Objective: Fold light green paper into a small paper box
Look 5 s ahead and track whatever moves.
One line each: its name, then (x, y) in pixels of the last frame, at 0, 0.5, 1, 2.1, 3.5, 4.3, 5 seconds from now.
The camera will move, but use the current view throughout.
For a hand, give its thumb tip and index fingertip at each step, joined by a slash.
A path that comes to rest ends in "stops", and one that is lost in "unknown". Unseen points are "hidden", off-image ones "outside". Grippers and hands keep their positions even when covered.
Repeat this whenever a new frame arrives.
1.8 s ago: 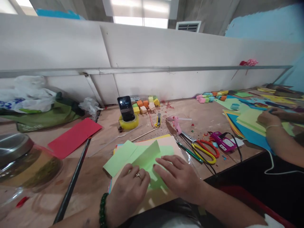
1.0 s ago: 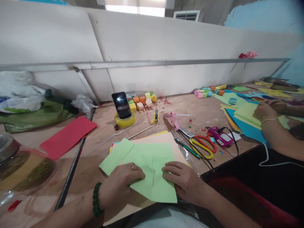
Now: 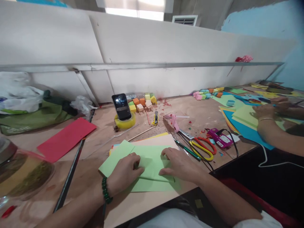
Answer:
light green square folding paper: (153, 167) (151, 165) (152, 165) (155, 164) (150, 165) (151, 153) (151, 160)
left hand: (140, 168)/(136, 170) (144, 164)/(142, 155) (143, 160)/(136, 167) (142, 159)/(132, 169) (135, 162)/(137, 160) (141, 158)/(136, 141) (139, 154)/(137, 157)
right hand: (161, 172)/(163, 157) (161, 167)/(170, 167) (163, 160)/(165, 161) (171, 156)/(171, 149) (163, 159)/(157, 156) (167, 154)/(163, 154) (168, 155)/(166, 154)

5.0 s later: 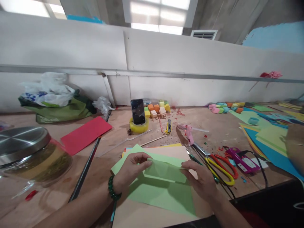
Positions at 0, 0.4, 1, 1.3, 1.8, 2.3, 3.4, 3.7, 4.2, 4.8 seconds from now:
light green square folding paper: (165, 170) (165, 170) (166, 173) (162, 178) (161, 177) (162, 177) (161, 175) (161, 174) (161, 178) (160, 178)
left hand: (154, 163)/(151, 164) (153, 162)/(149, 165) (152, 163)/(147, 168) (145, 167)/(145, 173) (146, 170)/(148, 178) (152, 190)/(159, 182) (147, 200)/(152, 199) (145, 201)/(154, 198) (134, 203)/(144, 197) (127, 205)/(143, 195)
right hand: (184, 169)/(181, 168) (183, 169)/(181, 167) (182, 167)/(179, 163) (176, 172)/(172, 168) (175, 174)/(169, 169) (176, 174)/(168, 168) (166, 198)/(165, 198) (174, 202)/(176, 205) (181, 198)/(178, 205) (195, 196)/(189, 206)

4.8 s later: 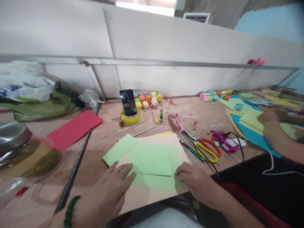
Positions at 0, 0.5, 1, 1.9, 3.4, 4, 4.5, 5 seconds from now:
light green square folding paper: (152, 163) (149, 166) (151, 166) (149, 164) (157, 165) (158, 158) stops
left hand: (121, 189)/(136, 180) (132, 162)/(136, 149) (139, 166)/(139, 162) (144, 159)/(131, 166) (144, 167)/(150, 171) (144, 161)/(138, 169) (144, 173)/(155, 168) (130, 175)/(136, 180)
right hand: (183, 174)/(177, 183) (164, 173)/(164, 159) (165, 170)/(160, 149) (166, 158)/(161, 155) (178, 176)/(169, 174) (174, 161)/(170, 151) (166, 169)/(162, 166) (188, 166)/(179, 168)

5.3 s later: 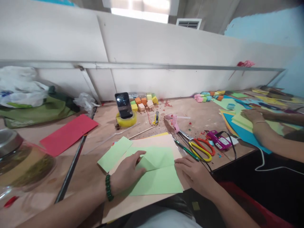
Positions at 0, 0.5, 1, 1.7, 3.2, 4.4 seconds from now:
light green square folding paper: (155, 160) (154, 167) (154, 168) (151, 159) (150, 163) (153, 161)
left hand: (141, 168)/(145, 153) (141, 184)/(152, 178) (132, 174)/(142, 178) (141, 170)/(154, 163) (141, 182)/(153, 175) (136, 164)/(141, 145)
right hand: (183, 166)/(174, 167) (171, 169)/(160, 170) (171, 174)/(164, 171) (163, 167)/(156, 164) (165, 167)/(163, 170) (168, 163)/(165, 149)

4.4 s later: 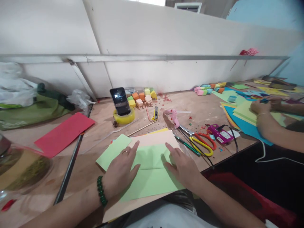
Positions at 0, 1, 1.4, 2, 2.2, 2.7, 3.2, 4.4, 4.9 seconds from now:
light green square folding paper: (152, 158) (153, 158) (153, 160) (152, 168) (154, 171) (150, 164) (150, 161) (151, 166) (150, 156)
left hand: (135, 162)/(140, 143) (140, 161)/(140, 140) (139, 156)/(143, 153) (137, 183)/(147, 177) (134, 175)/(142, 176) (132, 172)/(140, 161) (140, 176)/(151, 169) (148, 159)/(148, 156) (141, 165)/(144, 172)
right hand: (168, 160)/(165, 146) (177, 166)/(172, 170) (177, 166)/(170, 167) (170, 174)/(162, 175) (171, 171)/(164, 173) (169, 165)/(161, 158) (160, 173)/(156, 170) (176, 168)/(169, 170) (163, 167)/(157, 167)

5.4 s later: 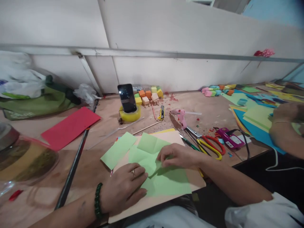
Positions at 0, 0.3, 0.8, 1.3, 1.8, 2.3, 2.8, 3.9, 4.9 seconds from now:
light green square folding paper: (151, 154) (149, 155) (150, 154) (150, 154) (150, 154) (150, 155) (153, 154) (144, 157) (138, 157)
left hand: (145, 187)/(150, 180) (144, 184)/(149, 180) (146, 186)/(152, 174) (146, 186)/(151, 176) (144, 190)/(152, 180) (144, 192)/(152, 179) (152, 204)/(155, 178) (141, 176)/(146, 174) (141, 188)/(147, 183)
right hand: (162, 166)/(164, 167) (159, 162)/(161, 161) (159, 161)/(161, 161) (160, 161)/(162, 161) (160, 161)/(159, 157) (164, 162)/(162, 152) (161, 170)/(157, 171) (156, 171)/(159, 177) (147, 160)/(151, 158)

